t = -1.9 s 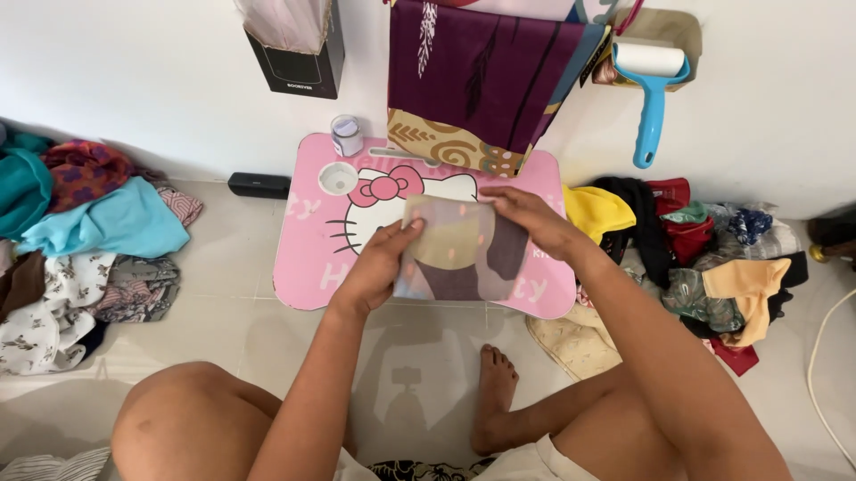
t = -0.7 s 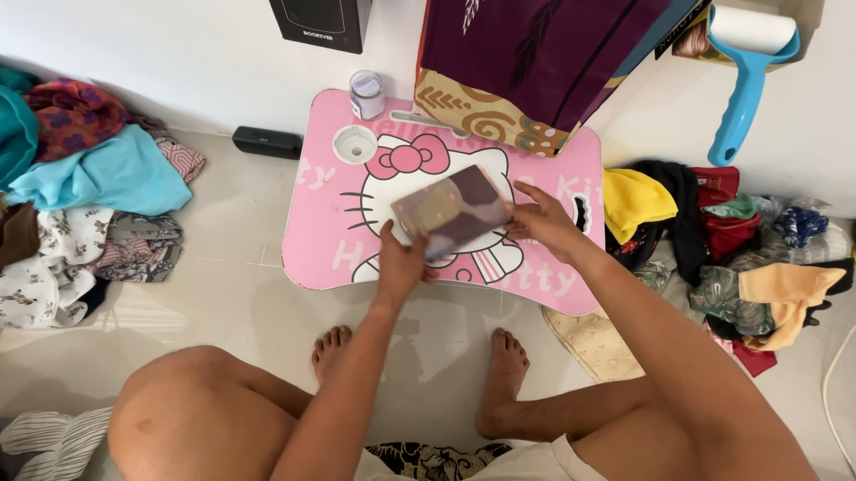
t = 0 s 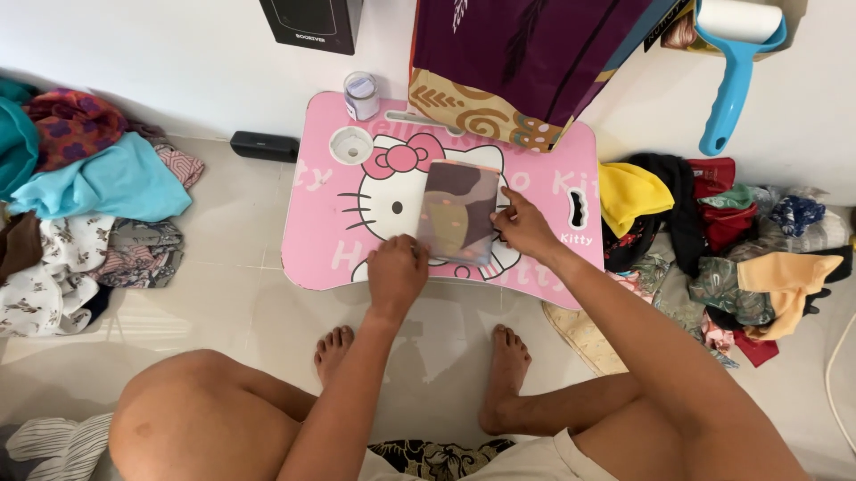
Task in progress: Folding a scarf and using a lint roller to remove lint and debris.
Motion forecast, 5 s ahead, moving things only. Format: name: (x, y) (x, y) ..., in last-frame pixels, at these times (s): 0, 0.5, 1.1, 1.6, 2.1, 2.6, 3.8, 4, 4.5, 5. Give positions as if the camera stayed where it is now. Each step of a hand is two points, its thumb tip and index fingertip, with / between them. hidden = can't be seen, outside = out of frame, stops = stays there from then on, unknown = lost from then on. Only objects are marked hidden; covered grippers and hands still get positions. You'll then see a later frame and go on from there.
folded purple and beige patterned scarf: (459, 212) (451, 211) (453, 220) (458, 219) (458, 226) (459, 218) (453, 215) (428, 211) (420, 223) (416, 220)
blue lint roller: (738, 55) (738, 55) (739, 44) (543, 173) (456, 189) (434, 239) (461, 161) (496, 159) (505, 159) (430, 224)
left hand: (425, 248)/(412, 244) (432, 259)/(426, 258) (483, 282)/(476, 256) (505, 295)/(515, 245) (508, 299)/(510, 246) (507, 294)/(503, 256) (489, 293)/(494, 255) (480, 255)/(463, 253) (438, 274)/(439, 244) (499, 280)/(480, 239)
right hand: (496, 217)/(503, 195) (663, 122)/(679, 105) (712, 95)/(745, 56) (577, 195)/(566, 168) (479, 201)/(475, 184) (464, 252)/(458, 234) (494, 174)/(486, 153) (536, 172)/(523, 150) (541, 170)/(526, 147) (471, 225)/(451, 211)

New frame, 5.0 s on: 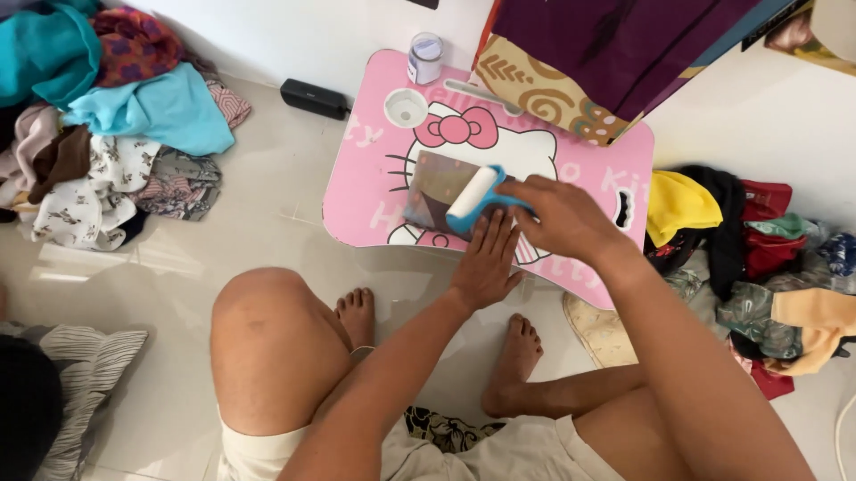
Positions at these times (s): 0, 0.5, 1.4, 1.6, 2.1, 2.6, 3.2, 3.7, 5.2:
blue lint roller: (488, 199) (422, 185) (439, 165) (475, 194) (422, 178) (474, 178) (472, 207) (434, 183) (522, 206)
left hand: (526, 271)/(515, 226) (520, 277)/(510, 236) (528, 285)/(508, 224) (527, 289)/(515, 230) (513, 292)/(511, 243) (508, 242)/(512, 233) (506, 249)/(509, 239) (498, 248)/(506, 235) (433, 198)/(430, 175)
right hand: (520, 209)/(500, 191) (454, 200)/(431, 185) (470, 177)/(450, 159) (502, 207)/(485, 187) (450, 191)/(431, 176) (502, 192)/(487, 176) (497, 218)/(482, 197) (463, 199)/(447, 179) (544, 221)/(531, 203)

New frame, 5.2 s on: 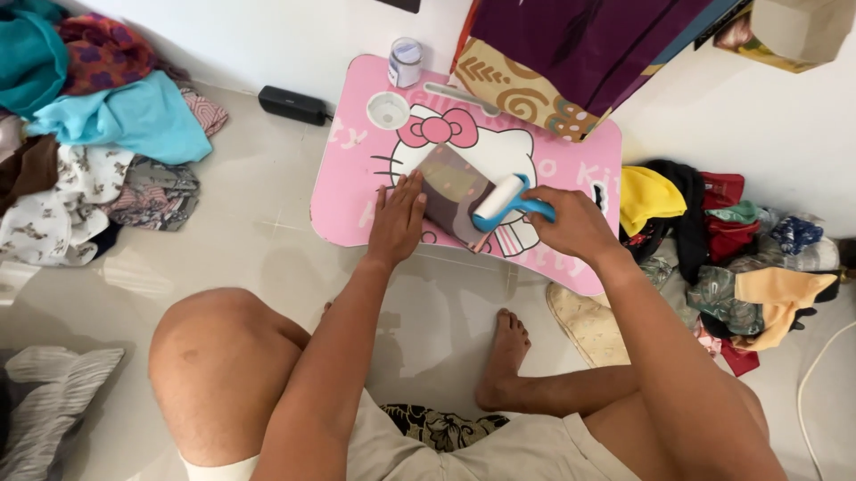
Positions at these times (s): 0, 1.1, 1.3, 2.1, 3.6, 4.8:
blue lint roller: (512, 204) (467, 174) (458, 151) (419, 191) (467, 168) (470, 225)
left hand: (425, 197)/(422, 175) (456, 260)/(446, 222) (457, 261)/(447, 223) (449, 274)/(471, 251) (444, 240)/(432, 212) (415, 224)/(421, 204)
right hand: (534, 218)/(521, 201) (484, 190)/(476, 174) (474, 171)/(467, 153) (440, 201)/(432, 187) (485, 183)/(478, 167) (496, 244)/(481, 225)

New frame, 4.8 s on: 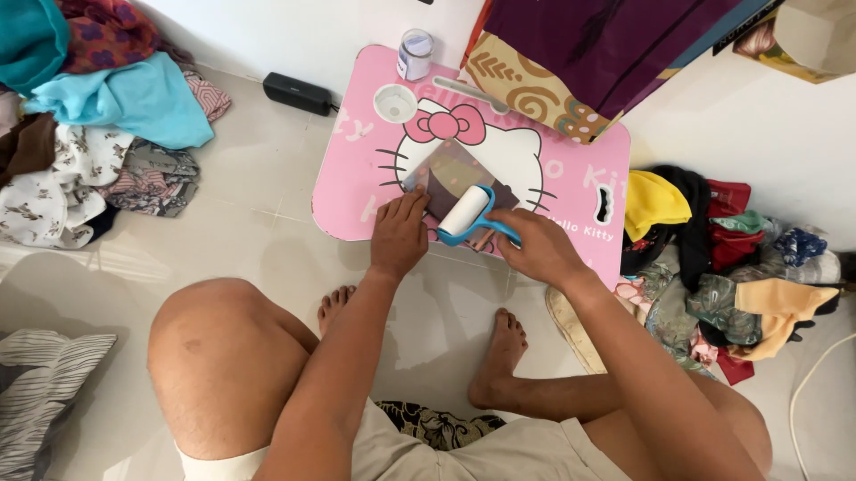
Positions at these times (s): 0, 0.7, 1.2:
blue lint roller: (477, 220) outside (800, 79)
left hand: (421, 217)/(429, 198) (417, 233)/(423, 203) (414, 233)/(421, 203)
right hand: (504, 240)/(489, 221) (834, 149)/outside (776, 115)/(809, 82)

